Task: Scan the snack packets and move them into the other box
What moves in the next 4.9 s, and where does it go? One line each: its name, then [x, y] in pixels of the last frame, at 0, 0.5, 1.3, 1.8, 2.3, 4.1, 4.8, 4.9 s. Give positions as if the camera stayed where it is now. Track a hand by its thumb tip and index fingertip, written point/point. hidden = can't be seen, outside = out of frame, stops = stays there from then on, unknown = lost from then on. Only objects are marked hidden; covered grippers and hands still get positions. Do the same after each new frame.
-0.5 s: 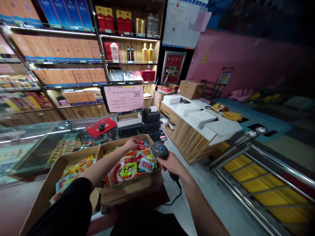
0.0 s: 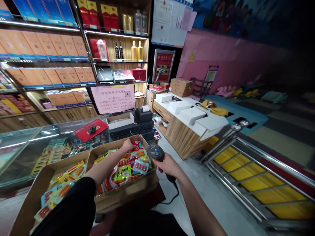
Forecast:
black handheld barcode scanner: [156, 153] [141, 154] [126, 157] [118, 158] [141, 152] [129, 157] [124, 159] [124, 159]
red snack packet: [136, 146] [121, 143] [102, 152] outside outside hidden hidden hidden
green-label sausage packet: hidden hidden hidden hidden hidden [110, 153] [104, 154] [100, 154]
left hand: [137, 148]/[132, 143] [120, 143]/[116, 143] [101, 153]/[96, 153] [50, 173]/[48, 173] [114, 154]/[111, 152] [109, 152]/[106, 150] [103, 153]/[99, 152] [99, 153]/[96, 153]
right hand: [153, 160]/[155, 161] [139, 163]/[140, 163] [124, 166]/[123, 162] [117, 168]/[119, 165] [139, 161]/[142, 160] [128, 168]/[127, 162] [124, 170]/[124, 166] [123, 169]/[123, 166]

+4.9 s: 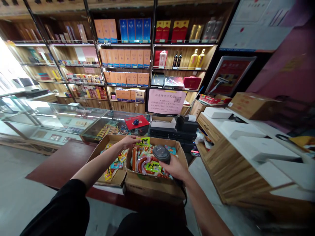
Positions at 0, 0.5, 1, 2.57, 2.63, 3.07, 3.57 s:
black handheld barcode scanner: [162, 155] [162, 152] [183, 158] [184, 163] [183, 162] [180, 159] [167, 154]
long yellow snack packet: hidden hidden hidden [164, 149] [163, 148] [162, 148] [136, 141]
left hand: [143, 141]/[140, 140] [117, 140]/[114, 140] [154, 144]/[151, 144] [160, 150]/[158, 148] [159, 149]/[157, 148] [156, 148]/[155, 147] [133, 143]/[131, 142]
right hand: [159, 163]/[159, 160] [158, 159]/[159, 159] [178, 166]/[180, 166] [178, 169]/[181, 170] [176, 168]/[180, 169] [176, 167]/[177, 168] [162, 161]/[165, 161]

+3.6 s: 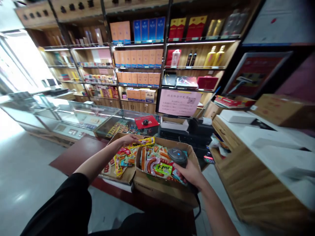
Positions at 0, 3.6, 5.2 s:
black handheld barcode scanner: [178, 157] [178, 163] [196, 168]
long yellow snack packet: [145, 141] [126, 144] [126, 144]
left hand: [142, 143]/[140, 142] [161, 150]/[157, 148] [161, 146]/[158, 143]
right hand: [172, 164]/[175, 165] [173, 172]/[174, 168] [188, 173]/[192, 178]

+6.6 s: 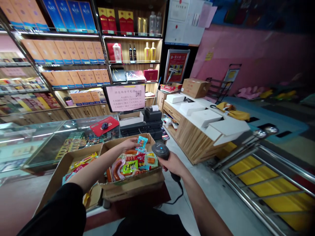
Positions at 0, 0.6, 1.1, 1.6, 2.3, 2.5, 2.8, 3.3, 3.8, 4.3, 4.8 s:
black handheld barcode scanner: [161, 151] [154, 149] [152, 149] [134, 146] [138, 146] [145, 145] [156, 149] [158, 152] [160, 154] [149, 156] [141, 157]
small blue snack packet: [142, 142] [137, 140] [136, 142] [86, 154] hidden hidden hidden hidden hidden hidden hidden
green-label sausage packet: hidden hidden hidden hidden hidden hidden hidden hidden [144, 143] [135, 145] [129, 146]
left hand: [144, 146]/[143, 143] [140, 139]/[134, 139] [138, 141]/[133, 140] [89, 152]/[86, 152] [98, 150]/[97, 149] [118, 148]/[119, 147] [137, 153]/[140, 149] [148, 164]/[149, 160] [144, 144]/[143, 144] [136, 146]/[133, 144] [129, 144]/[125, 144]
right hand: [158, 159]/[159, 158] [150, 158]/[152, 156] [149, 158]/[150, 156] [130, 153]/[133, 153] [133, 152]/[136, 153] [140, 152]/[143, 154] [152, 156]/[155, 158] unknown

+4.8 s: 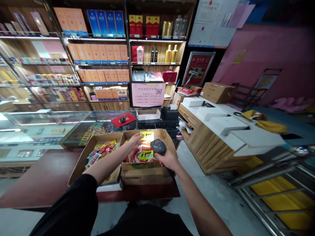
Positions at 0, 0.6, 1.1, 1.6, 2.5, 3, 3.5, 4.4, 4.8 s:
black handheld barcode scanner: [158, 147] [153, 144] [147, 143] [158, 143] [176, 144] [166, 143] [155, 142] [161, 139] [163, 138]
green-label sausage packet: [147, 137] [117, 140] [105, 160] stops
red snack packet: [158, 151] [158, 151] [158, 151] [158, 151] [161, 149] [150, 133] [140, 134] [98, 137] [99, 140]
left hand: [147, 135]/[144, 134] [117, 138]/[114, 138] [103, 143]/[101, 143] [146, 140]/[145, 139] [157, 151]/[160, 149] [151, 136]/[149, 134] [140, 134]/[136, 135] [99, 139]/[96, 139] [123, 134]/[121, 133]
right hand: [155, 155]/[155, 154] [149, 151]/[150, 152] [143, 149]/[147, 151] unknown

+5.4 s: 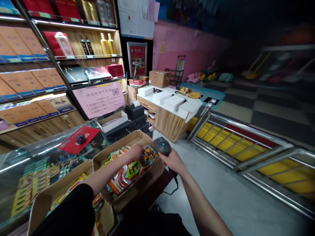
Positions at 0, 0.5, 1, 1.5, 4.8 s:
black handheld barcode scanner: [162, 146] [161, 149] [140, 155] [138, 156] [141, 152]
small blue snack packet: hidden [137, 148] [118, 146] [116, 149] hidden
left hand: [143, 159]/[144, 155] [138, 151]/[137, 150] [121, 146]/[116, 145] [119, 150]/[112, 148] [121, 147]/[116, 145]
right hand: [158, 153]/[161, 154] [158, 156]/[160, 157] [139, 164]/[138, 160] [138, 166]/[136, 158] [139, 160]/[139, 155]

